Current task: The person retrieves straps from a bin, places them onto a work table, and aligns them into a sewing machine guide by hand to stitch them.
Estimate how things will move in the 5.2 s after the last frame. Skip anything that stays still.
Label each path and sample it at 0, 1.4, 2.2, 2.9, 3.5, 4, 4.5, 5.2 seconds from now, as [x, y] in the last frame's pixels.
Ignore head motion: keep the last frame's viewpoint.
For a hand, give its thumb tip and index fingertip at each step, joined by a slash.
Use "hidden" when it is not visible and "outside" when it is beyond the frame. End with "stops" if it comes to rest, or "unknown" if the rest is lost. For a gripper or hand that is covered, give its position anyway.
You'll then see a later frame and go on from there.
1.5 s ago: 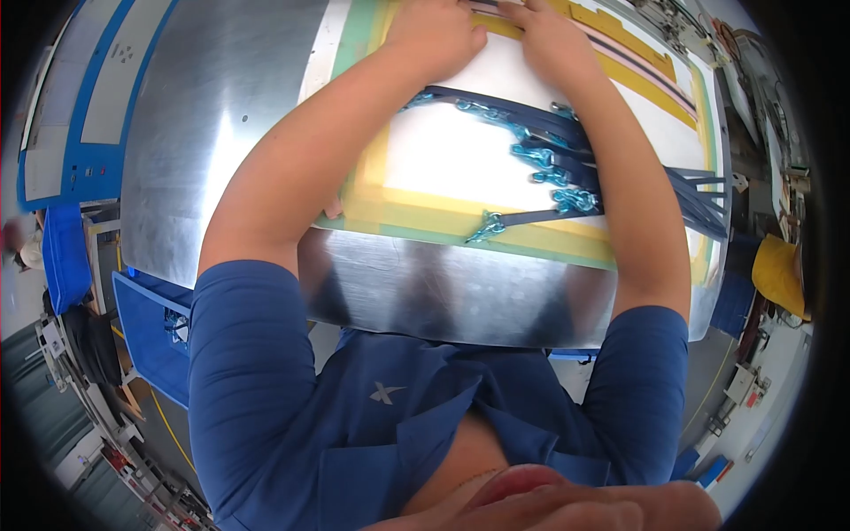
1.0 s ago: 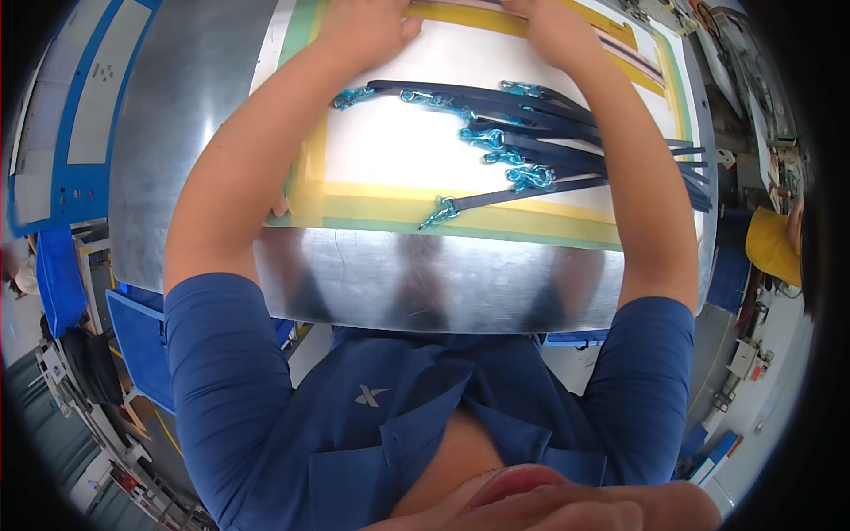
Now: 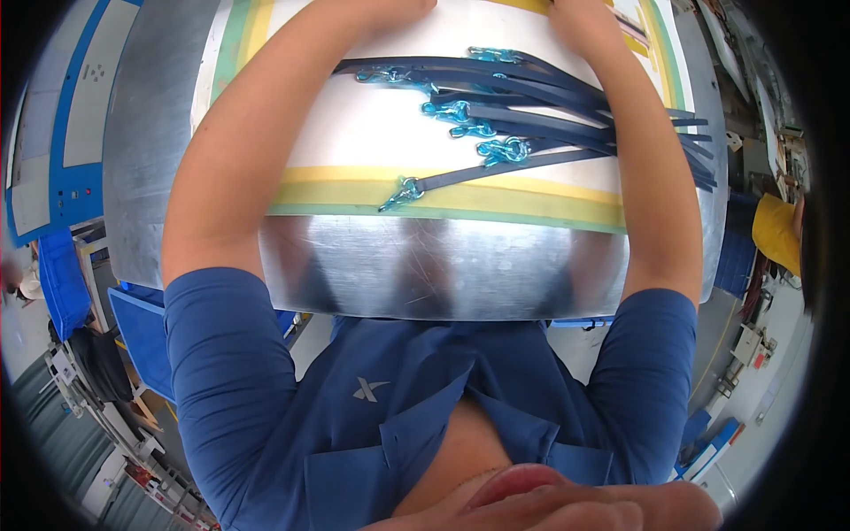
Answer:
navy strap with blue clasp: [627, 24] hidden outside outside outside outside outside outside
left hand: outside outside outside [502, 0]/outside [519, 9]/outside [524, 15]/outside [485, 5]/outside outside/[195, 1]
right hand: outside outside [607, 16]/[588, 3] [597, 6]/[584, 2] [580, 5]/[565, 0] [568, 10]/outside [561, 8]/outside [569, 9]/outside

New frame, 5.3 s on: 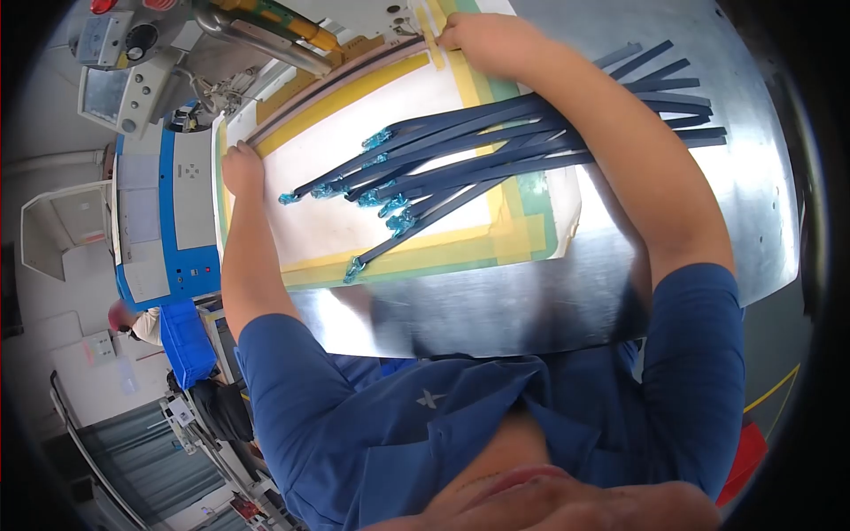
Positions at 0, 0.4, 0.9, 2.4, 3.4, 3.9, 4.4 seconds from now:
navy strap with blue clasp: [332, 81] [320, 154] [318, 188] [355, 114] hidden hidden [760, 297]
left hand: [242, 141]/[240, 154] [240, 256]/[244, 270] [240, 295]/[255, 310] [178, 123]/[181, 127] [310, 151]/[308, 157] [193, 109]/[200, 114] [137, 59]/[134, 71]
right hand: [466, 41]/[445, 42] [468, 44]/[453, 39] [419, 63]/[407, 50] [512, 65]/[523, 60] unknown

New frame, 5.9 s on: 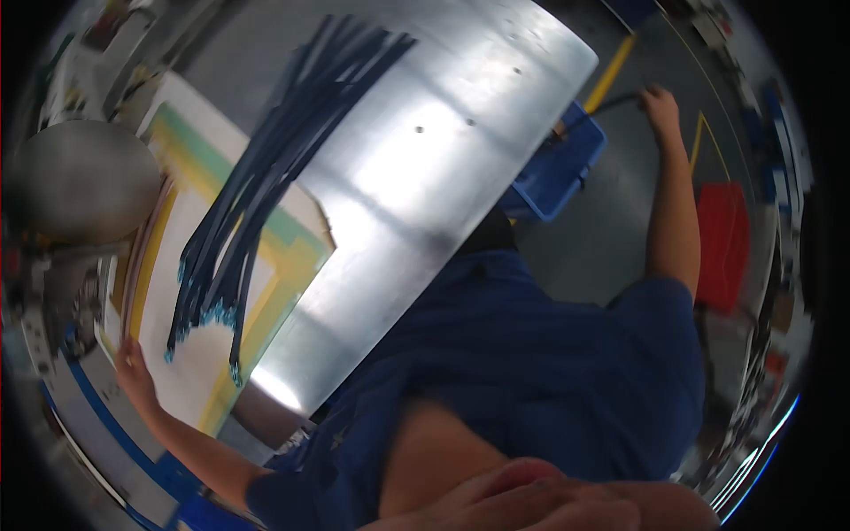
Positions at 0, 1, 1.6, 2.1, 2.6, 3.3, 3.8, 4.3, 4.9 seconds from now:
navy strap with blue clasp: [199, 252] [203, 257] [187, 258] [192, 212] [196, 193] [178, 190] [206, 125] [207, 125] [196, 157]
bunch of navy straps: [266, 173] [266, 173] [266, 173] [260, 226] [220, 269] stops
left hand: [129, 344]/[122, 338] [152, 359]/[156, 355] [154, 354]/[160, 355] [152, 302]/[156, 299] [153, 258]/[151, 248] [153, 255]/[148, 248] [151, 250]/[150, 239] [158, 250]/[156, 242] [160, 257]/[158, 248]
right hand: [639, 90]/[641, 97] [632, 92]/[624, 96] [289, 248]/[244, 208] [263, 265]/[218, 224] [168, 241]/[150, 227] [157, 226]/[152, 223] [159, 220]/[155, 224] [159, 224]/[158, 227] [186, 167]/[181, 171]

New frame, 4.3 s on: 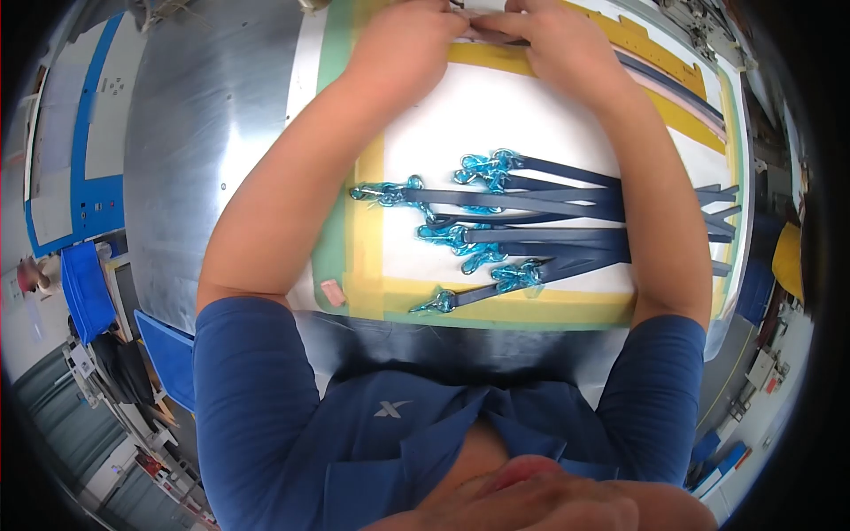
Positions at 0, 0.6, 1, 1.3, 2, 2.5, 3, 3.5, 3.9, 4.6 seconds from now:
navy strap with blue clasp: [627, 61] [565, 43] [594, 46] [615, 62] [627, 66] stops
left hand: [452, 42]/[455, 30] [448, 52]/[454, 39] [449, 50]/[455, 37] [446, 46]/[454, 35] [476, 48]/[467, 7] [470, 51]/[462, 28] [466, 58]/[456, 25] [469, 60]/[444, 38] stops
right hand: [514, 37]/[495, 31] [625, 80]/[603, 61] [714, 134]/[701, 114] [730, 147]/[726, 137] [531, 52]/[511, 39] [526, 46]/[513, 44] [522, 47]/[522, 51] stops

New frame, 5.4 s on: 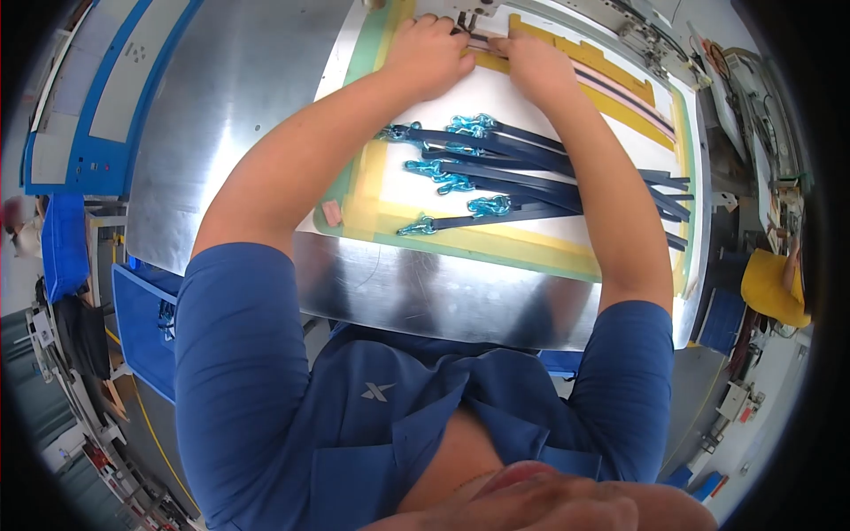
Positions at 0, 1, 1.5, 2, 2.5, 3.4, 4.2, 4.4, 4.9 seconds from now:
navy strap with blue clasp: [584, 77] [600, 86] [556, 59] [544, 54] [546, 53] [562, 58] [579, 70] [587, 77] [595, 80]
left hand: [468, 56]/[462, 40] [487, 68]/[471, 47] [493, 72]/[476, 41] [513, 83]/[501, 44] [532, 83]/[516, 49] [550, 87]/[535, 52] [565, 98]/[549, 64] [573, 99]/[556, 67] [583, 107]/[566, 70]
right hand: [518, 55]/[498, 46] [537, 64]/[513, 49] [591, 84]/[567, 64] [581, 79]/[557, 60] [579, 75]/[553, 58] [596, 81]/[572, 62] [616, 93]/[593, 73] [612, 93]/[598, 79] [632, 104]/[611, 83]

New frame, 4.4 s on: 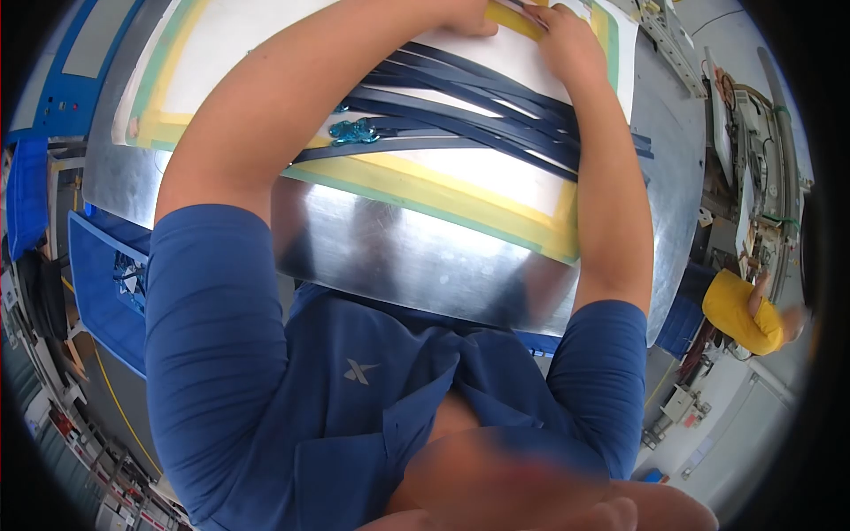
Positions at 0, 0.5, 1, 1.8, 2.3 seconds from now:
navy strap with blue clasp: [515, 7] [530, 14] [539, 16] [558, 24] outside
left hand: [489, 25]/outside [503, 35]/outside [519, 45]/[509, 7] [548, 65]/[537, 19] outside
right hand: [548, 29]/[534, 14] [579, 48]/[556, 25] [584, 50]/[558, 25] [580, 45]/[553, 22] [578, 45]/[556, 21]

